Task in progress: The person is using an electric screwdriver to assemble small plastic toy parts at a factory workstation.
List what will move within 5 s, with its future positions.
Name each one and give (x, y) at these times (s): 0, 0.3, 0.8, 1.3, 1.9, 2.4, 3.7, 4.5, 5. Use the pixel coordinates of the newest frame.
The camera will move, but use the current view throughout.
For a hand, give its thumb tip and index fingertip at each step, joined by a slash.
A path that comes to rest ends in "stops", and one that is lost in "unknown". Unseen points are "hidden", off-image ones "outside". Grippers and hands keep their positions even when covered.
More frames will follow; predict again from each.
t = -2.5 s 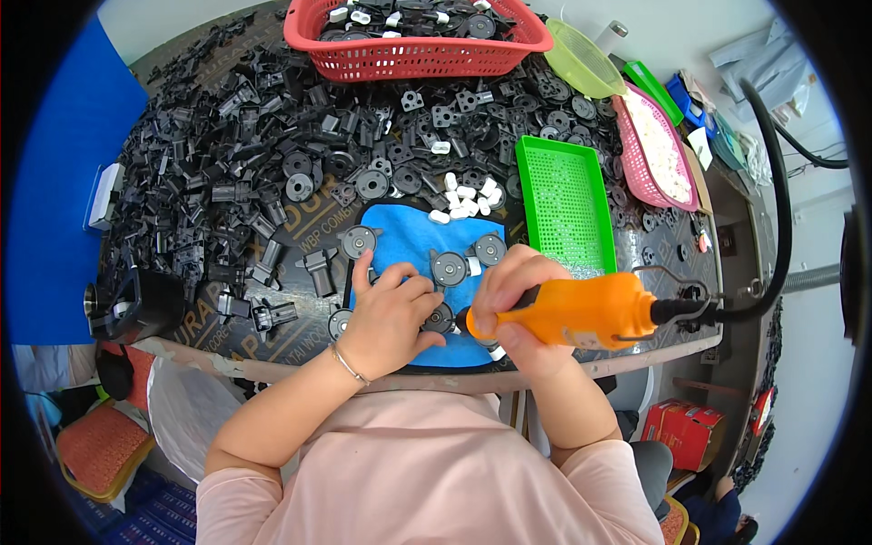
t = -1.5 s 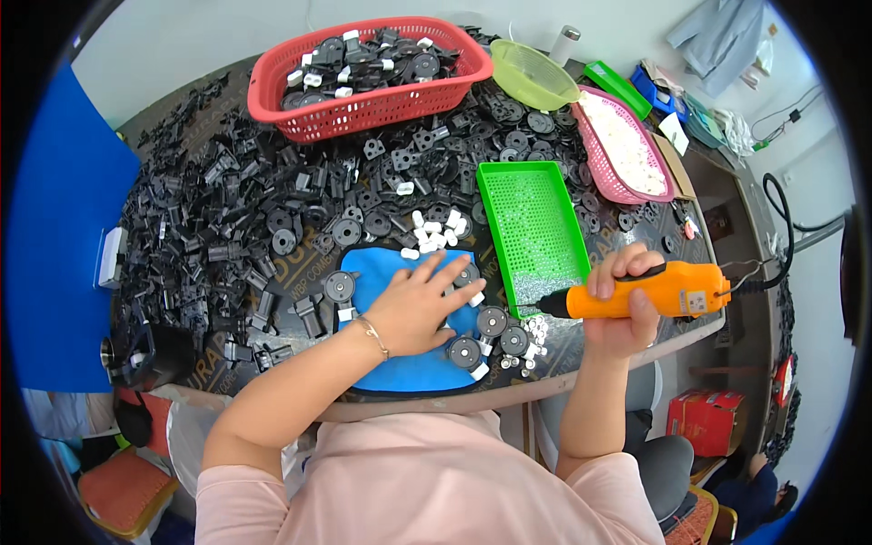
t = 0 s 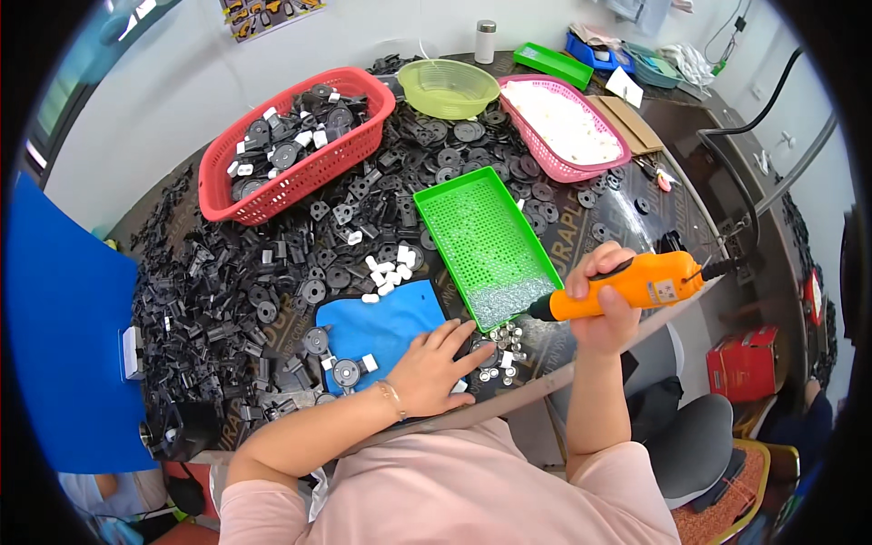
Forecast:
orange electric screwdriver: (627, 286) (625, 293) (626, 286) (625, 292) (613, 290) (594, 286) (594, 279) (596, 282) (594, 263)
black disc assembly with white tab: (315, 341) (315, 341) (315, 341) (315, 341) (315, 341) (315, 341) (318, 338) (387, 333) (383, 337)
black disc assembly with white tab: (346, 372) (346, 372) (346, 372) (346, 372) (346, 372) (348, 379) (418, 345) stops
black disc assembly with white tab: (485, 354) (488, 354) (439, 320) hidden hidden hidden hidden hidden hidden
left hand: (473, 402)/(492, 353) (485, 382)/(493, 349) (433, 336)/(432, 308) (377, 210)/(364, 177) (301, 182)/(284, 142) (374, 413)/(353, 361) (332, 351)/(316, 318) (379, 352)/(406, 317) (366, 346)/(372, 328)
right hand: (607, 292)/(604, 266) (601, 298)/(602, 273) (601, 292)/(602, 267) (601, 295)/(604, 271) (599, 292)/(599, 266) (588, 285)/(583, 259) (585, 275)/(583, 247) (578, 281)/(578, 255) (581, 260)/(580, 235)

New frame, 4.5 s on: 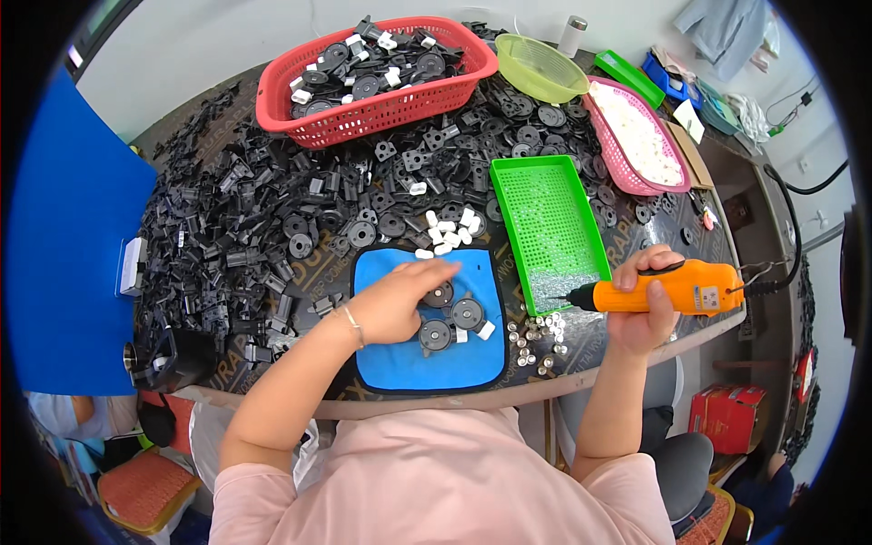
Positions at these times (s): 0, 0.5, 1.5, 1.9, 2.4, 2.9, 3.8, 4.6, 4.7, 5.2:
orange electric screwdriver: (668, 290) (671, 273) (681, 277) (710, 308) (714, 302) (699, 289) (721, 308) (587, 227) (586, 225) (560, 223)
green perforated screw tray: (549, 233) (549, 233) (549, 233) (550, 233) (545, 233) (516, 230) (542, 264) stops
left hand: (418, 312)/(456, 282) (403, 303)/(415, 285) (424, 374)/(426, 355) (531, 302)/(515, 280) (522, 270)/(504, 261) (508, 292)/(483, 279) (574, 356)/(565, 332) (460, 354)/(465, 325) (459, 351)/(463, 319) (429, 324)/(427, 281)
right hand: (654, 285)/(656, 262) (661, 267)/(662, 244) (671, 268)/(674, 247) (699, 298)/(705, 279) (698, 282)/(713, 273) (683, 273)/(701, 264) (725, 296)/(730, 269) (538, 229)/(556, 205) (535, 229)/(555, 203) (512, 222)/(526, 199)

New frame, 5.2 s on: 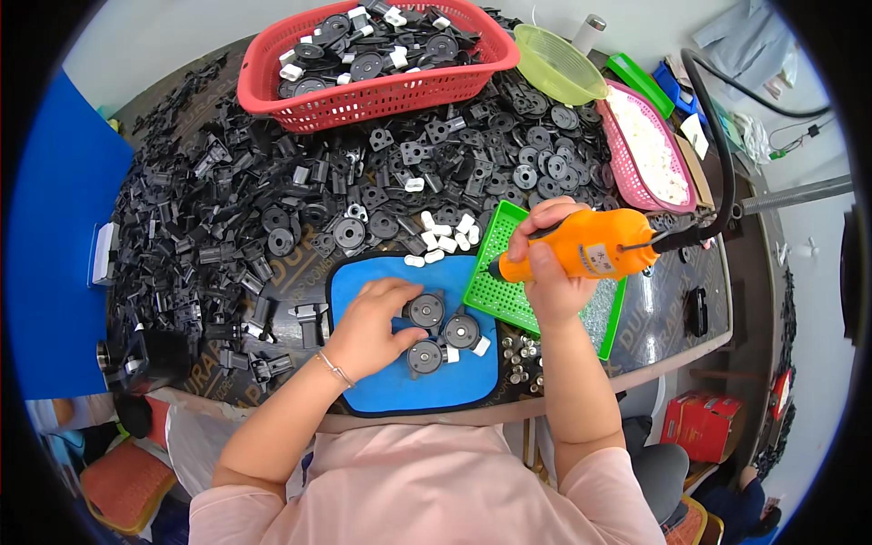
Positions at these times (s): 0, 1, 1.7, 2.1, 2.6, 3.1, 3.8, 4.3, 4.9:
orange electric screwdriver: (579, 248) (537, 287) (600, 270) (568, 279) (570, 283) (532, 293) (593, 280) (596, 279) (626, 296)
left hand: (419, 335)/(419, 290) (429, 337)/(435, 296) (425, 339)/(433, 297) (423, 341)/(431, 299) (424, 340)/(433, 298) (428, 336)/(434, 300) (426, 337)/(435, 298) (464, 356)/(461, 316) (463, 357)/(464, 318)
right hand: (526, 242)/(543, 216) (459, 307)/(478, 265) (542, 282)/(547, 249) (503, 287)/(515, 262) (502, 291)/(517, 265) (435, 322)/(452, 280) (518, 310)/(528, 269) (538, 282)/(549, 260) (564, 299)/(572, 272)

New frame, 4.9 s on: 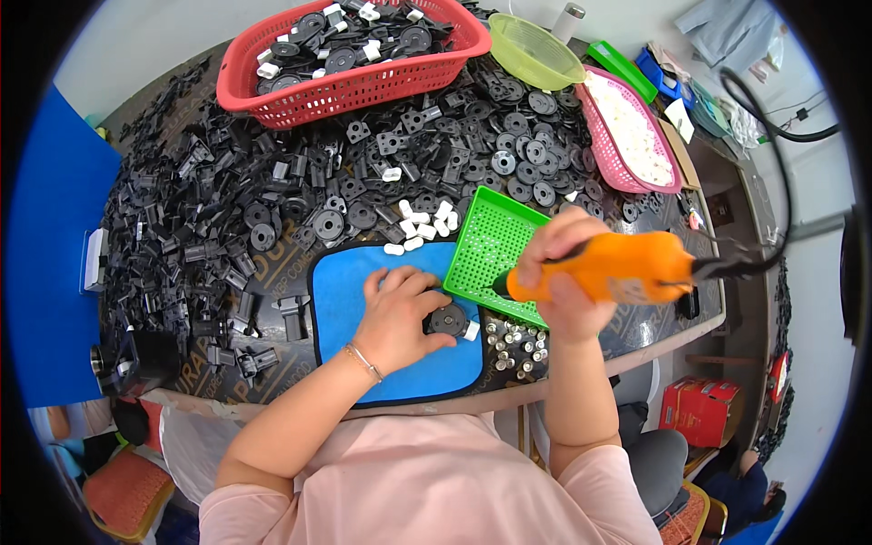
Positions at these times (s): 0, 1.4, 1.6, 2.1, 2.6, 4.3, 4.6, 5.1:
orange electric screwdriver: (602, 270) (599, 274) (591, 277) (587, 278) (587, 325) (607, 260) stops
right hand: (537, 275)/(545, 248) (545, 283)/(552, 256) (535, 285)/(544, 259) (528, 289)/(538, 263) (519, 352)/(524, 309) (562, 260)/(569, 237) stops

